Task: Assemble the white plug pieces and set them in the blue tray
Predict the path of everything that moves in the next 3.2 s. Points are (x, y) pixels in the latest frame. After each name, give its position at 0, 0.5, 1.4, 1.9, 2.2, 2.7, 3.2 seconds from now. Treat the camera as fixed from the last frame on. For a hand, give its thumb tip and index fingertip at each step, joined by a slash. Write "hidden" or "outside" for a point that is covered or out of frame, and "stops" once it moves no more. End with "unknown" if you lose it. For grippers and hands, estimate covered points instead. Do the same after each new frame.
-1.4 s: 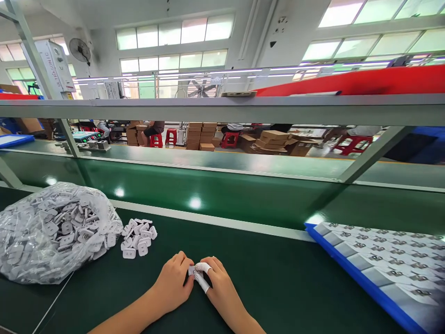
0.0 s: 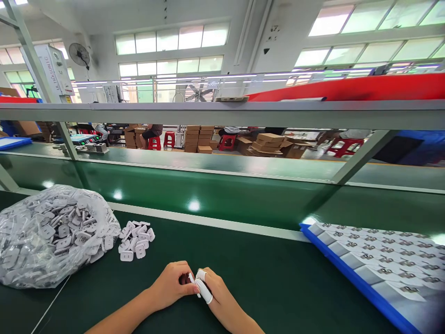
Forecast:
white plug cover plate: (193, 282) (193, 285) (193, 283) (195, 281) (196, 278) (197, 274) (197, 273)
left hand: (203, 288)/(193, 287) (203, 292)/(193, 290) (204, 291)/(193, 291) (200, 290)/(191, 284) (195, 283)/(196, 276) (193, 280)/(200, 270) (191, 278)/(199, 273)
right hand: (194, 279)/(201, 292) (192, 280)/(201, 296) (193, 281)/(202, 295) (193, 277)/(204, 290) (190, 279)/(200, 288) (192, 279)/(195, 277) (192, 279)/(194, 275)

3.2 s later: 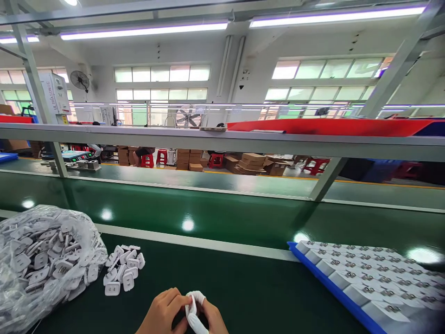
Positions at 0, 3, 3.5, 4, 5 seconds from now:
white plug cover plate: (189, 305) (183, 298) (180, 304) (174, 308) (173, 280)
right hand: (184, 313)/(186, 308) (181, 313)/(178, 295) (180, 317)/(176, 296) (175, 320)/(176, 301) (168, 288)/(177, 284)

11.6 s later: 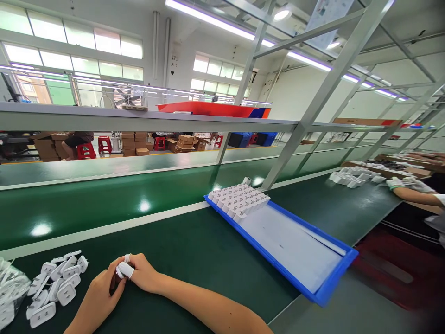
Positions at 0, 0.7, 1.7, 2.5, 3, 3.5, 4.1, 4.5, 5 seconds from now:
right hand: (119, 267)/(120, 277) (120, 266)/(121, 276) (119, 265)/(120, 277) (120, 265)/(119, 276) (120, 265)/(120, 277) (120, 265)/(121, 277) (119, 266)/(120, 276) (119, 266)/(120, 275) (124, 252)/(125, 259)

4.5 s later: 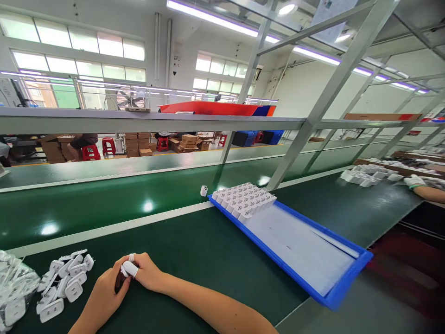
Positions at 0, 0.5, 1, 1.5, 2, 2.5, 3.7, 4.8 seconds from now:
white plug cover plate: (124, 271) (123, 270) (128, 275) (130, 289) (132, 295) (135, 301) (134, 300) (127, 278)
white charger housing: (204, 191) (204, 191) (184, 192) (99, 257) (76, 306) (92, 297) (87, 295) (95, 286)
left hand: (127, 275)/(128, 254) (128, 273)/(128, 263) (129, 279)/(135, 268) (126, 277)/(126, 253) (126, 289)/(130, 280) (126, 291)/(130, 278) (117, 288)/(123, 277) (119, 279)/(117, 269)
right hand: (124, 265)/(125, 274) (128, 251)/(129, 258) (185, 193)/(191, 187) (142, 247)/(138, 234) (127, 292)/(113, 294) (128, 291)/(123, 281) (132, 287)/(127, 293) (124, 310)/(112, 306)

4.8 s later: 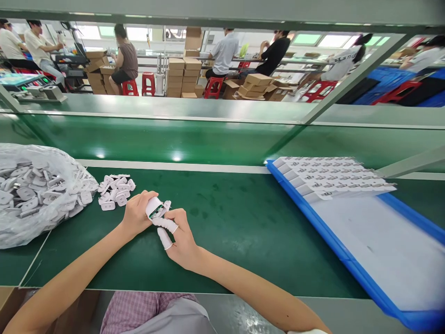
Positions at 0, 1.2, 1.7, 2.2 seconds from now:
white charger housing: (155, 210) (154, 207) (153, 197) (155, 200)
left hand: (159, 204)/(158, 196) (163, 210)/(161, 209) (160, 199)/(160, 189) (161, 201)/(158, 196)
right hand: (163, 227)/(155, 222) (168, 216)/(169, 200) (171, 205)/(164, 199) (175, 198)/(172, 196)

